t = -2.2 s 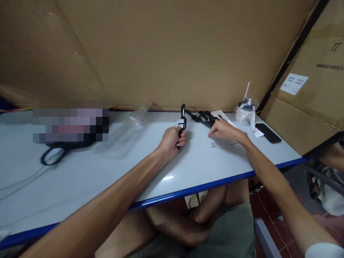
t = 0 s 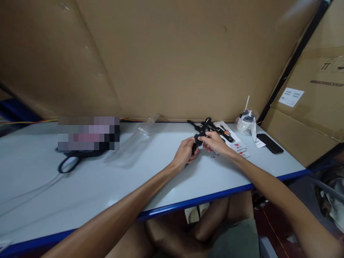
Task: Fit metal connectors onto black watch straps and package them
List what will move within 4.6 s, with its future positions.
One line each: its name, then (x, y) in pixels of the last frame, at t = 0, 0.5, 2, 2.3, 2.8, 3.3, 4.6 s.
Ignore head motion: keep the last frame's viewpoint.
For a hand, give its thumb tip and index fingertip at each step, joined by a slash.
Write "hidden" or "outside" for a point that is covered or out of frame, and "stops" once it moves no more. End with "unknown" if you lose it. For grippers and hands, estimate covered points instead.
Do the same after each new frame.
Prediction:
black watch strap with metal connector: (200, 138) (201, 137) (199, 138) (200, 144) (201, 146) stops
left hand: (197, 139)/(199, 144) (203, 139)/(200, 145) (196, 140)/(196, 143) (198, 144)/(199, 147) (200, 145)/(199, 148) (201, 145)/(199, 148) (199, 148)/(200, 145)
right hand: (198, 138)/(202, 143) (198, 138)/(202, 143) (210, 145)/(209, 142) (202, 136)/(202, 138) (199, 138)/(198, 141) (199, 139)/(198, 141) (200, 141)/(196, 140)

